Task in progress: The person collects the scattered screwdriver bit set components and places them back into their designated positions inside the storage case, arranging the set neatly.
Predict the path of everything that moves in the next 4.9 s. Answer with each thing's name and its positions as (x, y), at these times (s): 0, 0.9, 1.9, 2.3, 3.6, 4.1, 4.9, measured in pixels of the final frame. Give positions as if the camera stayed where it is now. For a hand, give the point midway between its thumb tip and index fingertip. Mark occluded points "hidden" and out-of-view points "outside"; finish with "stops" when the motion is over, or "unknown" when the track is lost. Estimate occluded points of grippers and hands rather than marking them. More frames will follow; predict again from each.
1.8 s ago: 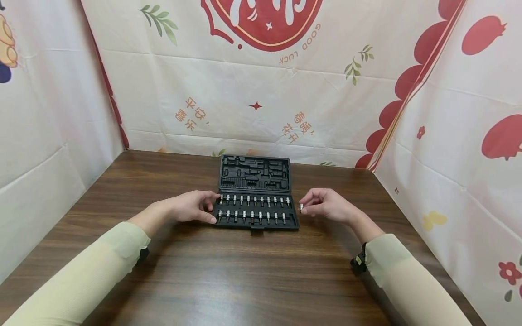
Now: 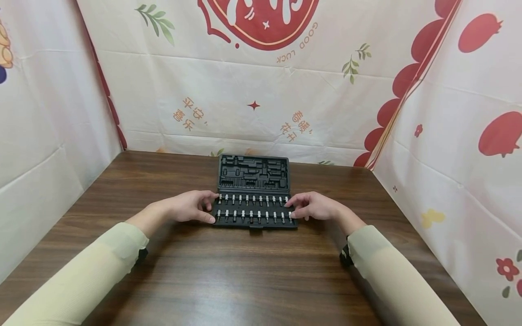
right hand: (296, 211) (296, 211) (302, 193) (307, 161) (308, 150) (310, 149) (314, 155)

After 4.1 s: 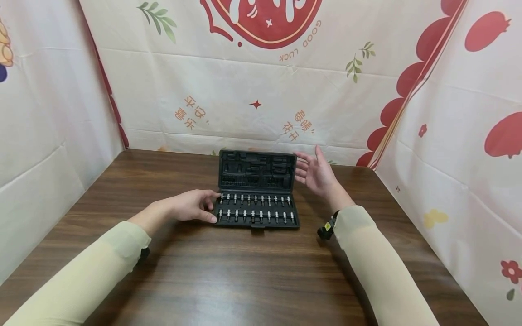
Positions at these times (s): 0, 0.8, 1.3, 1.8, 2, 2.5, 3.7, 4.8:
black hinged storage case: (257, 191) (258, 194) (258, 196) (258, 199) (258, 200) (258, 203) stops
left hand: (227, 207) (227, 207) (227, 208) (227, 208) (226, 208) (214, 196) (244, 191) (250, 205)
right hand: (313, 149) (317, 155) (318, 163) (317, 171) (317, 173) (318, 177) (311, 191) (277, 209)

